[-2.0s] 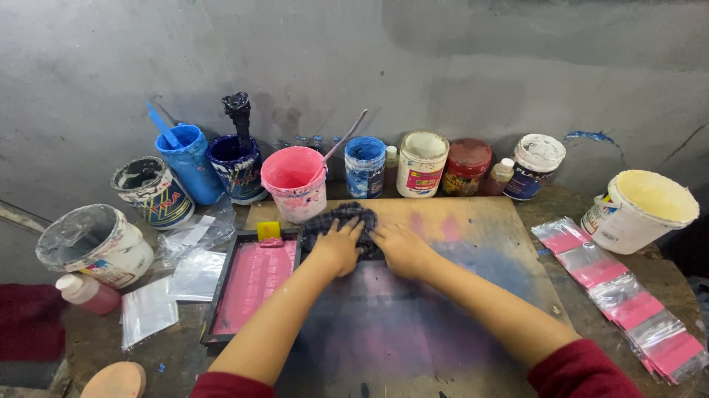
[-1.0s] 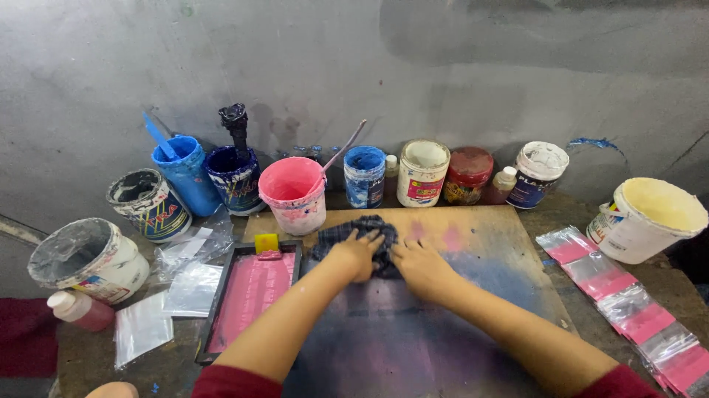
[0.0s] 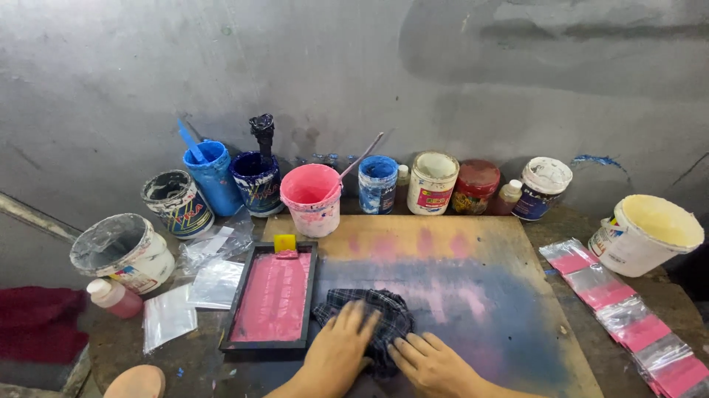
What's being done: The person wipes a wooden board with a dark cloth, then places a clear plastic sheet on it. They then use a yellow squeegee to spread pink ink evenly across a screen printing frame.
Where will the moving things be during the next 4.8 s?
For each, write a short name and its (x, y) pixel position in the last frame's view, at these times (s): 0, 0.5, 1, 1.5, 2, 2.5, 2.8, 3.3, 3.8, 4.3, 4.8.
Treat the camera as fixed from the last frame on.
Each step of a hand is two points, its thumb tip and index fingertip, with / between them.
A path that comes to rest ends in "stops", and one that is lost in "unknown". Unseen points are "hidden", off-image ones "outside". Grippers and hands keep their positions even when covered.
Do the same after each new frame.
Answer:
dark plaid cloth: (368, 318) (363, 266) (364, 252) (418, 326) (426, 238) (469, 332) (478, 273) (461, 252) (379, 271) (143, 349) (183, 344)
left hand: (369, 362)/(378, 311) (369, 295)/(355, 255) (375, 278)/(357, 250) (422, 353)/(417, 323) (439, 269)/(428, 237) (477, 360)/(473, 336) (472, 293)/(477, 272) (463, 268)/(463, 261) (377, 306)/(375, 260) (169, 368)/(147, 342) (210, 339)/(180, 344)
right hand: (406, 366)/(392, 349) (392, 299)/(382, 281) (400, 273)/(385, 265) (444, 373)/(448, 368) (451, 262)/(452, 261) (485, 379)/(488, 375) (486, 309)/(486, 299) (485, 279)/(476, 270) (404, 297)/(397, 282) (192, 352)/(183, 354) (219, 290)/(213, 293)

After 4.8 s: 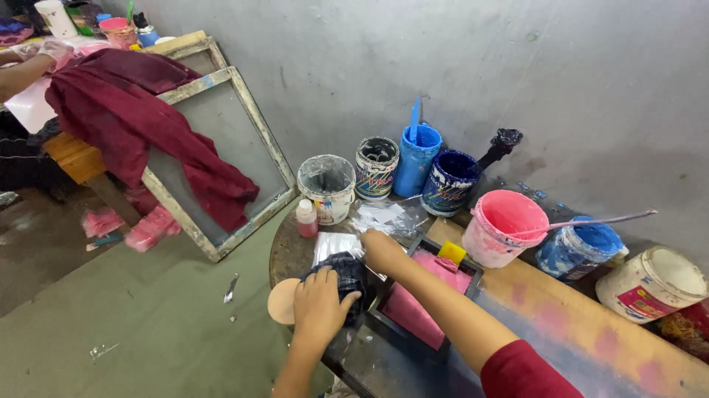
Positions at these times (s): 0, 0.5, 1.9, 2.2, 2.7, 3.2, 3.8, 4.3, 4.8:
clear plastic sheet: hidden (380, 238) (625, 351) (603, 352) (596, 349) (608, 350) (588, 344) stops
left hand: (358, 292)/(334, 280) (381, 241)/(353, 181) (615, 334)/(608, 349) (583, 281)/(603, 323) (563, 275)/(580, 312) (545, 350)/(545, 329) (451, 316)/(448, 283) (313, 273)/(329, 250) (305, 258)/(323, 232)
right hand: (373, 253)/(367, 252) (384, 227)/(377, 220) (673, 375)/(680, 372) (685, 386)/(685, 383) (680, 387)/(678, 383) (688, 397)/(696, 355) (564, 334)/(555, 325) (362, 284)/(361, 276) (353, 270)/(350, 259)

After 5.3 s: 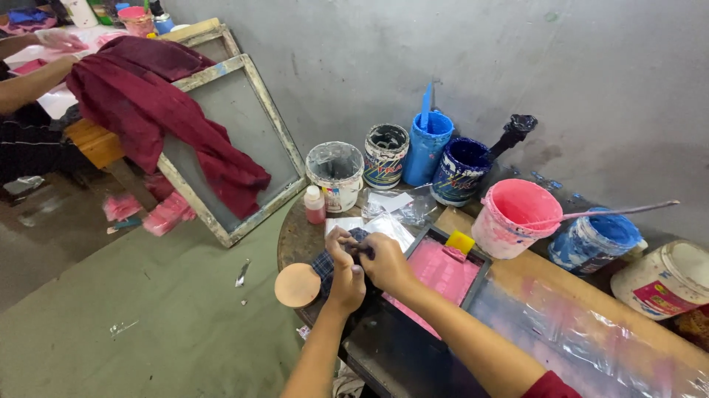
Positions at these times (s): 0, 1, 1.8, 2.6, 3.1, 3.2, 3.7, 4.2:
dark plaid cloth: (346, 258) (364, 260) stops
left hand: (354, 268)/(338, 228) (323, 255)/(324, 220) (353, 237)/(331, 223) (347, 237)/(332, 223) (354, 240)/(338, 226) (352, 239)/(338, 226) (351, 240)/(336, 228) (346, 239)/(332, 226)
right hand: (360, 254)/(359, 248) (371, 258)/(367, 247) (365, 265)/(355, 259) (369, 280)/(360, 276) (368, 276)/(358, 272) (368, 279)/(360, 277) (367, 277)/(359, 275) (363, 286)/(354, 285)

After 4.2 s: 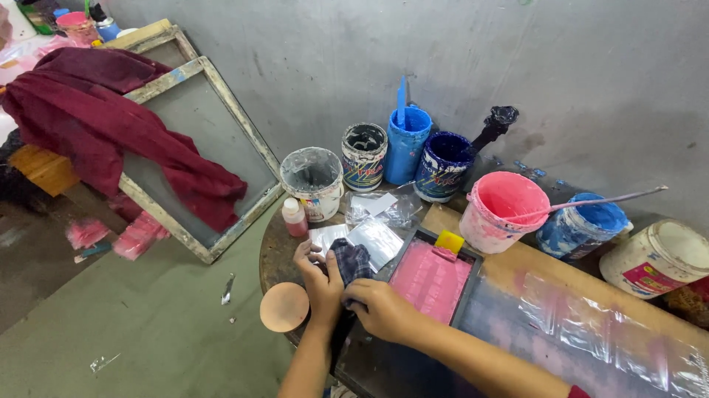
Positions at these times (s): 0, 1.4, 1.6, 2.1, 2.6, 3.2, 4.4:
clear plastic sheet: (596, 329) (588, 339) (585, 337) (590, 336) (586, 343) (580, 340) (621, 367)
left hand: (329, 254)/(313, 242) (463, 313)/(484, 297) (487, 339)/(513, 327) (484, 325)/(502, 319) (471, 313)/(501, 313) (490, 308)/(492, 318) (601, 352)/(603, 342)
right hand: (352, 304)/(342, 304) (704, 388)/(694, 368) outside/(700, 371) outside/(681, 381) outside/(657, 389) outside (587, 360)/(590, 332)

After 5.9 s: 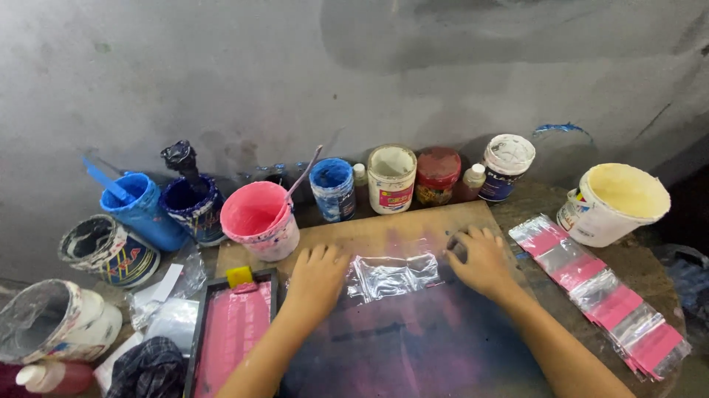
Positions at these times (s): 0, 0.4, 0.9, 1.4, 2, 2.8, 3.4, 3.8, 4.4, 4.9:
clear plastic sheet: (392, 275) (371, 275) (371, 274) (375, 276) (374, 277) (372, 284) (371, 287) stops
left hand: (342, 277)/(348, 257) (345, 307)/(350, 284) (337, 308)/(334, 291) (334, 307)/(331, 294) (329, 304)/(325, 299) (319, 303)/(313, 304) (318, 303)/(313, 303) (318, 304)/(309, 308) (316, 306)/(309, 304) (312, 312)/(312, 299)
right hand: (446, 251)/(450, 251) (442, 267)/(430, 262) (445, 254)/(441, 252) (445, 266)/(441, 256) (446, 269)/(443, 257) (447, 275)/(441, 264) stops

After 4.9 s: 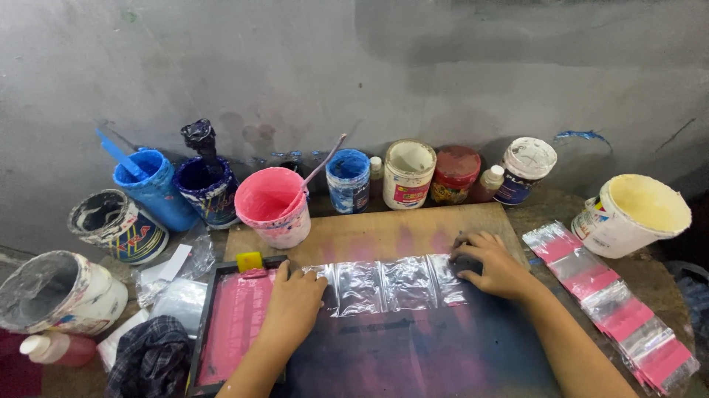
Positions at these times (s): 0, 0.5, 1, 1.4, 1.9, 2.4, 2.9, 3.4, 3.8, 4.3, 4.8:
black screen printing frame with pink ink: (239, 323) (239, 323) (243, 326) (256, 323) (401, 296) (460, 280) (468, 282) (460, 283) (454, 284) stops
left hand: (320, 302)/(321, 289) (236, 288)/(235, 254) (199, 320)/(202, 292) (209, 324)/(210, 287) (353, 313)/(357, 275) (414, 302)/(424, 266) (398, 306)/(429, 271) (392, 301)/(417, 269) (388, 299)/(411, 270) (390, 299)/(410, 271) (434, 323)/(413, 269)
right hand: (459, 276)/(451, 265) (417, 282)/(412, 278) (296, 322)/(283, 298) (303, 320)/(291, 296) (435, 285)/(430, 262) (492, 264)/(489, 251) (500, 262)/(496, 250) (490, 266)/(486, 253) (485, 269)/(480, 255) (486, 269)/(481, 256) (491, 262)/(484, 254)

